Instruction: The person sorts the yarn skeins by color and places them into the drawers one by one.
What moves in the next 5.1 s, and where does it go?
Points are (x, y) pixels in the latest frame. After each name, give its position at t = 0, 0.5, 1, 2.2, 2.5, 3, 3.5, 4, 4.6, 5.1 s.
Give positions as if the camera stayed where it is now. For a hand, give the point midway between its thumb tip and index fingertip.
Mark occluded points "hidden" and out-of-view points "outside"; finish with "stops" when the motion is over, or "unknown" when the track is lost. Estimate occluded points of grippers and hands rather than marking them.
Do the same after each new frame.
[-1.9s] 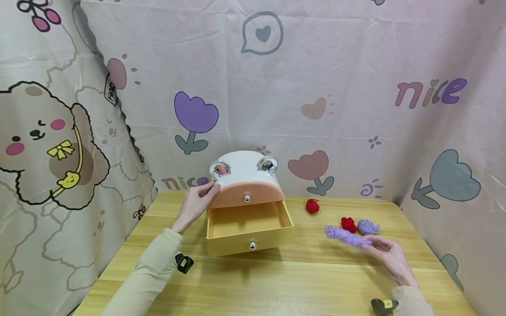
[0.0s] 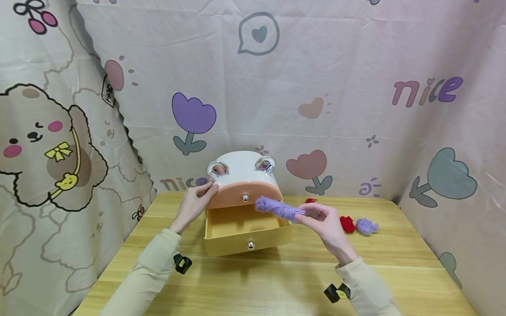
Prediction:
long purple yarn skein: (279, 209) (260, 209) (245, 211) (255, 220) stops
right hand: (293, 216) (271, 214) (253, 215) (261, 212) (281, 203) (321, 199) (350, 205) (366, 214) (372, 223) (369, 228)

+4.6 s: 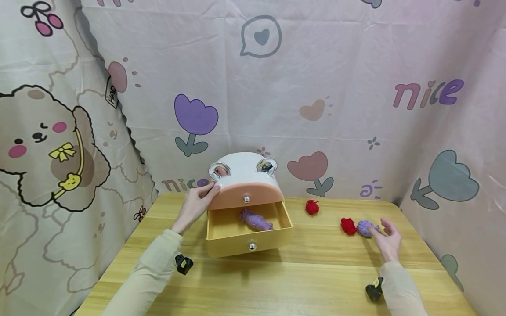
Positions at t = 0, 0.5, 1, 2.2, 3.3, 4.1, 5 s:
small round purple yarn skein: (367, 228) (367, 228) (367, 229) (363, 227) (356, 215) (333, 201) (286, 199)
right hand: (373, 224) (370, 229) (368, 230) (360, 229) (354, 217) (331, 201) (283, 202)

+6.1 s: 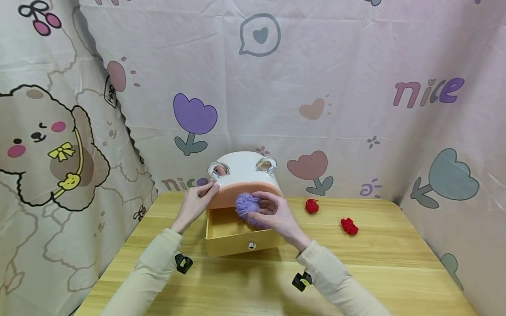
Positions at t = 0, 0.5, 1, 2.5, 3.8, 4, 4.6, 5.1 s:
small round purple yarn skein: (247, 206) (224, 222) (224, 222) (224, 222) (224, 222) (224, 222) hidden hidden
yellow drawer: (248, 231) (248, 231) (248, 231) (249, 230) (248, 225) (246, 223) (245, 218) (245, 215)
right hand: (245, 206) (249, 207) (256, 211) (248, 248) (243, 242) (241, 236) (241, 226) (241, 221)

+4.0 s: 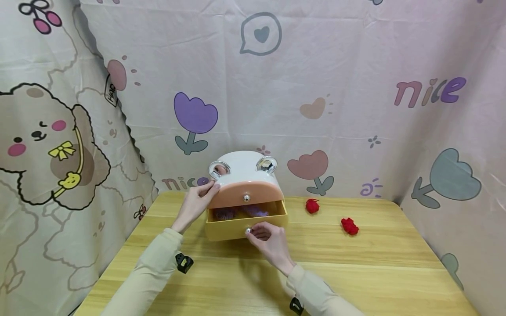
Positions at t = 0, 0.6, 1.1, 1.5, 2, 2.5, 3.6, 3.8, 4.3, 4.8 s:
right hand: (242, 236) (241, 226) (241, 220) (241, 220) (241, 222) (243, 236) (243, 236) (243, 236) (242, 238) (243, 248)

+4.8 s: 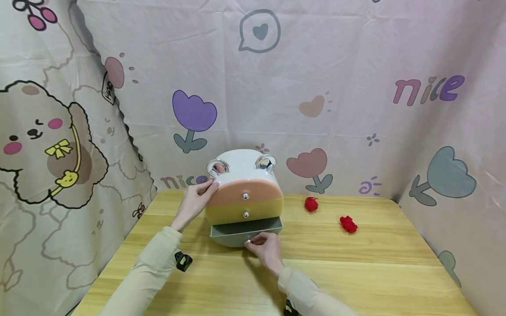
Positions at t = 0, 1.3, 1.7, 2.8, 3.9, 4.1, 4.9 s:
right hand: (242, 247) (246, 261) (252, 260) (290, 221) (311, 206) stops

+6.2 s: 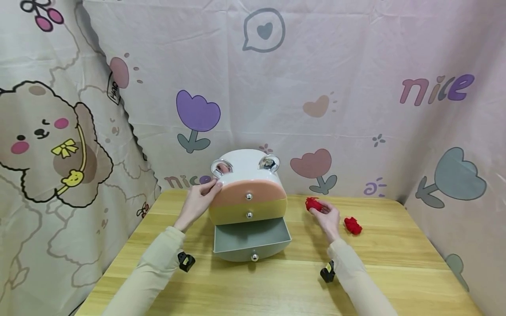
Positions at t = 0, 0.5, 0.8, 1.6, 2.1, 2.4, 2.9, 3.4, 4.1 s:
round red yarn ball: (313, 205) (306, 206) (297, 210) (258, 240) stops
right hand: (311, 207) (304, 207) (296, 211) (273, 220) (276, 220) (278, 220) (306, 213) (347, 215) (355, 221)

